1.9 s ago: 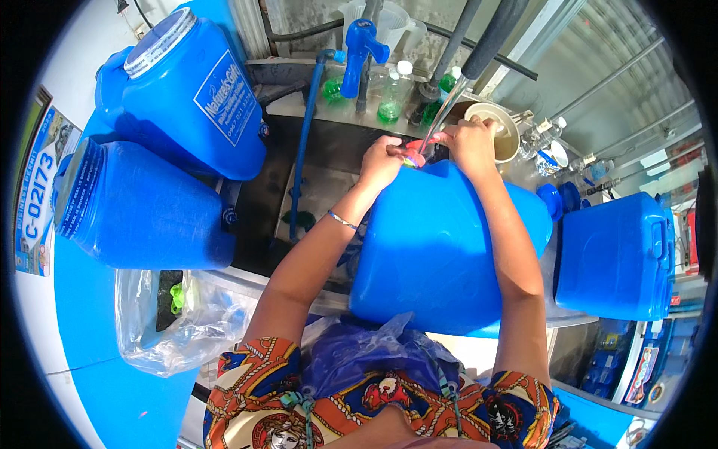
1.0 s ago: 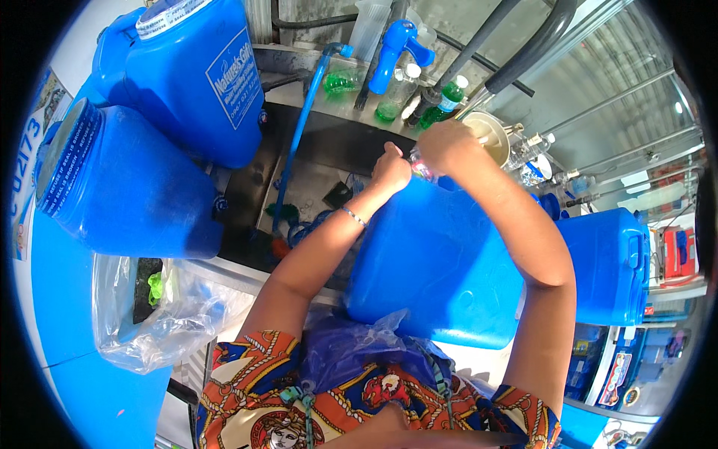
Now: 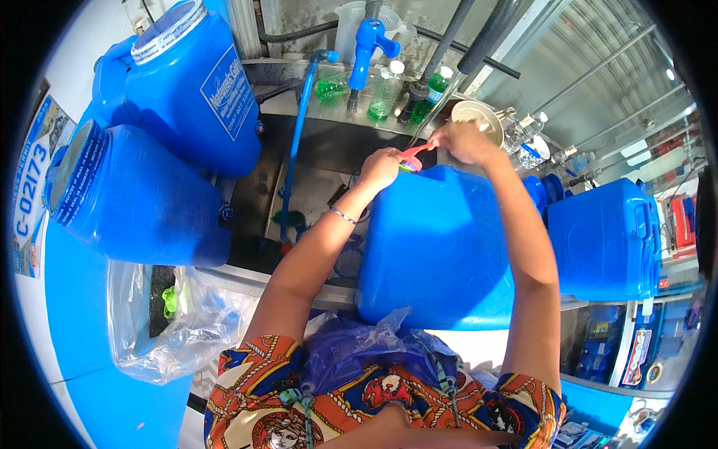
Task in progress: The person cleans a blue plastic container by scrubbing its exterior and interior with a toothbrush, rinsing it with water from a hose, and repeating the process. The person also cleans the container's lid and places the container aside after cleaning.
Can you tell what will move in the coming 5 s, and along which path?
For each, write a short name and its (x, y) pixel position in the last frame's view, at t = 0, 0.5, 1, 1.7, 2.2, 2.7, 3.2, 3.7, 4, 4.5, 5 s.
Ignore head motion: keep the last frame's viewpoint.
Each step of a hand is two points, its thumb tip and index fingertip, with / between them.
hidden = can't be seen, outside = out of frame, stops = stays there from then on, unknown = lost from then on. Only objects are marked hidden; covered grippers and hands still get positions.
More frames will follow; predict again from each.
blue water container with spigot: (440, 247) (438, 248) (434, 250) (436, 249) (436, 248) (437, 248) (446, 242) (456, 224) (385, 190) (367, 158) (367, 198)
red and white toothbrush: (423, 148) (423, 157) (425, 164) (427, 166) (429, 160) (437, 159) (453, 167) (469, 175) (477, 180) stops
left hand: (401, 157)/(410, 165) (405, 156)/(412, 167) (404, 150)/(406, 154) (413, 149)/(415, 163) (415, 149)/(415, 160) (418, 152)/(411, 165) (423, 153)/(417, 157) (397, 106)/(389, 98) (295, 194)/(312, 198) (250, 111)/(274, 120) (309, 88)/(304, 116)
right hand: (435, 144)/(435, 145) (431, 148)/(432, 154) (430, 156)/(430, 157) (433, 159)/(434, 158) (435, 155)/(436, 156) (444, 155)/(455, 153) (530, 186)/(537, 174) (525, 267)/(523, 267) (458, 197)/(464, 186) (459, 181)/(459, 171) (392, 268)/(386, 266)

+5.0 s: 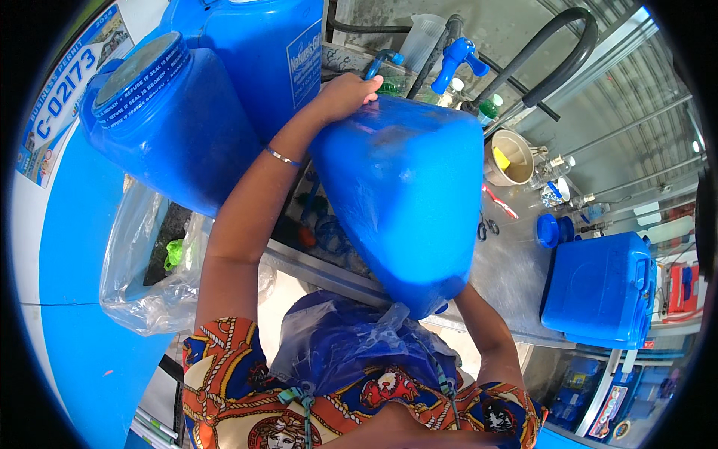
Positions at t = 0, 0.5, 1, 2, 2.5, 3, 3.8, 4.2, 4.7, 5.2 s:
blue water container with spigot: (404, 196) (397, 193) (427, 153) (407, 180) (444, 194) (534, 235) (580, 302) (595, 285) (584, 285) (584, 285)
round blue screw lid: (139, 76) (139, 76) (139, 76) (139, 76) (139, 76) (139, 76) (139, 76) (139, 76) (139, 76) (159, 61)
blue printed plastic seal band: (148, 93) (148, 93) (148, 93) (148, 93) (148, 93) (148, 93) (148, 93) (148, 93) (148, 93) (163, 82)
left hand: (383, 81)/(367, 105) (373, 80)/(358, 100) (319, 128)/(325, 134) (325, 171)/(342, 170) (351, 173)/(359, 174) (429, 263)/(449, 215) (513, 341)/(524, 288) (538, 328)/(548, 286) (494, 285)/(500, 269) (112, 78)/(124, 57)
right hand: (406, 270)/(400, 268) (411, 260)/(402, 262) (503, 189)/(495, 184) (452, 186)/(444, 166) (513, 223)/(509, 193) (628, 212)/(634, 191) (625, 322)/(637, 321) (633, 327)/(645, 323) (506, 291)/(507, 285) (338, 190)/(331, 173)

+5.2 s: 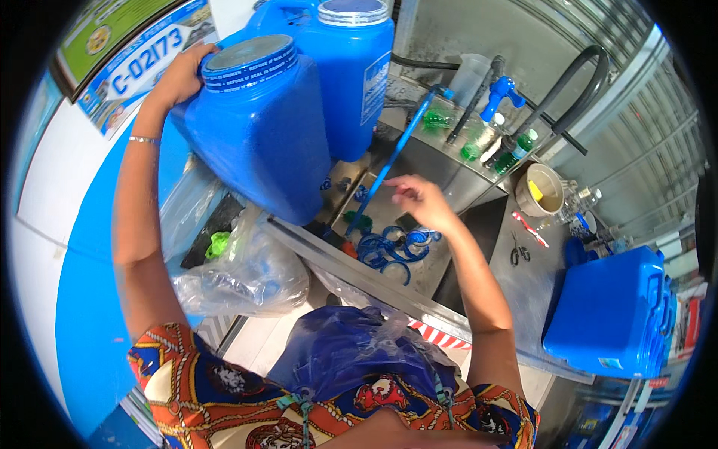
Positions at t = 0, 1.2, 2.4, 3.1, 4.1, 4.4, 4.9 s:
darker blue water container: (260, 132) (405, 212) (412, 205) (408, 208) (416, 209) (423, 209) (415, 201)
green dish soap bottle: (513, 153) (518, 153) (463, 169) (516, 161) (517, 138) stops
yellow and green sponge: (535, 191) (535, 191) (535, 191) (535, 191) (518, 202) (495, 203) (450, 205)
round blue screw lid: (249, 58) (438, 150) (433, 139) (429, 141) (444, 144) (464, 152) (451, 145)
blue printed plastic seal band: (251, 77) (437, 168) (431, 159) (426, 162) (441, 165) (460, 171) (447, 163)
left hand: (205, 60)/(220, 45) (421, 184)/(405, 181) (422, 167)/(412, 178) (418, 169)/(405, 179) (429, 174)/(417, 179) (446, 181)/(434, 176) (437, 177)/(427, 163)
right hand: (395, 200)/(390, 185) (500, 160)/(523, 161) (480, 191)/(470, 170) (500, 168)/(522, 169) (518, 212)/(518, 196) (435, 219)/(426, 200) (421, 209)/(411, 193)

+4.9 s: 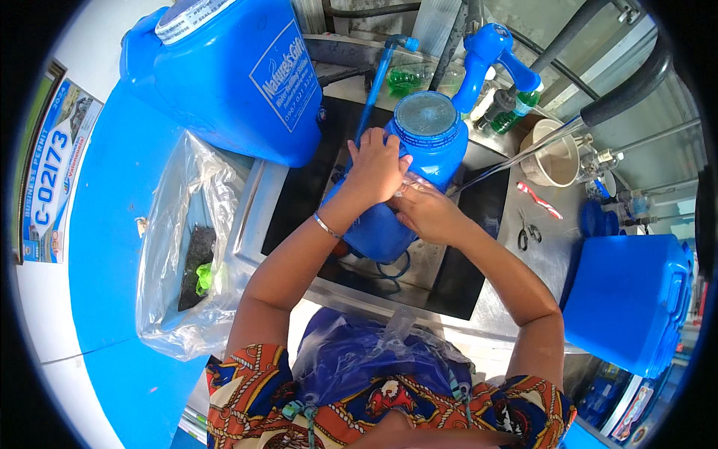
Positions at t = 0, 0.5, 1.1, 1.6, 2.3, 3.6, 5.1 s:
darker blue water container: (398, 180) (383, 175) (379, 174) (377, 173) (395, 196) (372, 178) (370, 202)
yellow and green sponge: (434, 198) (370, 213) (392, 202) (421, 151) (443, 166) (403, 228) hidden
round blue screw lid: (426, 116) (376, 104) (373, 104) (373, 103) (412, 123) (316, 196) (297, 232)
blue printed plastic seal band: (425, 139) (380, 124) (381, 122) (380, 121) (407, 151) (327, 200) hidden
left hand: (413, 165)/(397, 147) (358, 146)/(347, 140) (354, 143)/(344, 139) (355, 141)/(344, 137) (389, 176)/(375, 165) (374, 121)/(360, 133) (394, 192)/(377, 179)
right hand: (398, 210)/(383, 191) (375, 239)/(363, 225) (392, 217)/(406, 191) (411, 185)/(421, 164) (434, 170)/(434, 161) (391, 221)/(399, 207) (423, 168)/(412, 171)

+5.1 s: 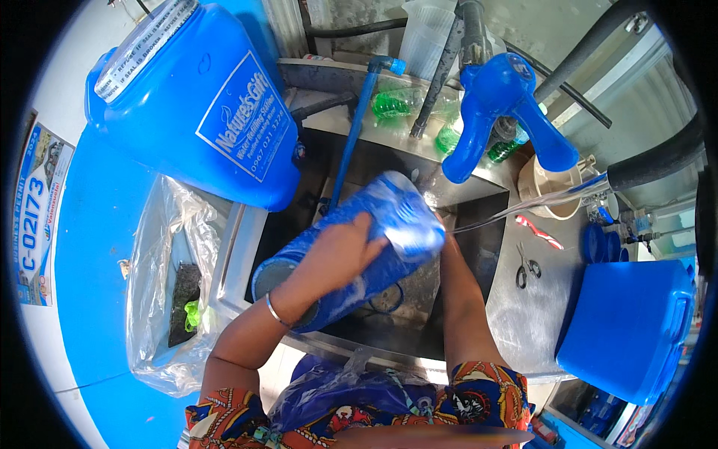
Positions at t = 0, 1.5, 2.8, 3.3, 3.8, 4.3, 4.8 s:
darker blue water container: (353, 253) (404, 243) (405, 248) (404, 254) (395, 264) (346, 235) (323, 230)
yellow and green sponge: hidden hidden (540, 149) (546, 191) stops
round blue screw lid: (276, 287) (376, 183) (465, 190) (459, 193) (468, 240) (444, 219) (441, 237)
blue printed plastic seal band: hidden (376, 217) (458, 215) (447, 205) (463, 254) (441, 239) (426, 243)
left hand: (379, 242)/(361, 226) (466, 257)/(447, 252) (427, 228)/(402, 215) (427, 229)/(411, 206) (388, 264)/(377, 225) (345, 204)/(335, 184) (435, 231)/(434, 227)
right hand: (414, 200)/(403, 203) (477, 184)/(477, 177) (540, 149)/(541, 151) (445, 228)/(444, 173) (478, 251)/(448, 208) (470, 208)/(461, 203) (521, 261)/(527, 248)

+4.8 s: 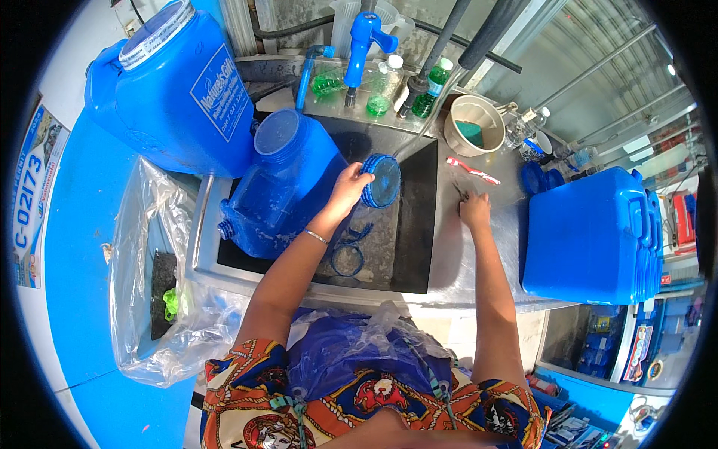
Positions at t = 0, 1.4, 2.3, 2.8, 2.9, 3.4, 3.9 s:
round blue screw lid: (380, 181) (375, 173) (370, 173) (376, 183) (376, 183) (375, 183) (364, 167)
black-handled scissors: (462, 195) (388, 163) (469, 184) hidden hidden hidden (455, 213)
blue printed plastic seal band: (368, 187) (377, 197) (374, 198) (374, 157) (374, 158) (375, 160) (399, 173)
left hand: (373, 175)/(373, 173) (361, 154)/(362, 146) (359, 156)/(357, 146) (370, 163)/(368, 162) (371, 163)/(369, 163) (377, 168)/(373, 166) (357, 162)/(354, 156)
right hand: (463, 200)/(467, 189) (391, 176)/(395, 157) (451, 195)/(451, 189) (394, 162)/(392, 158) (394, 163)/(393, 160) (394, 160)/(395, 156) (402, 165)/(402, 167)

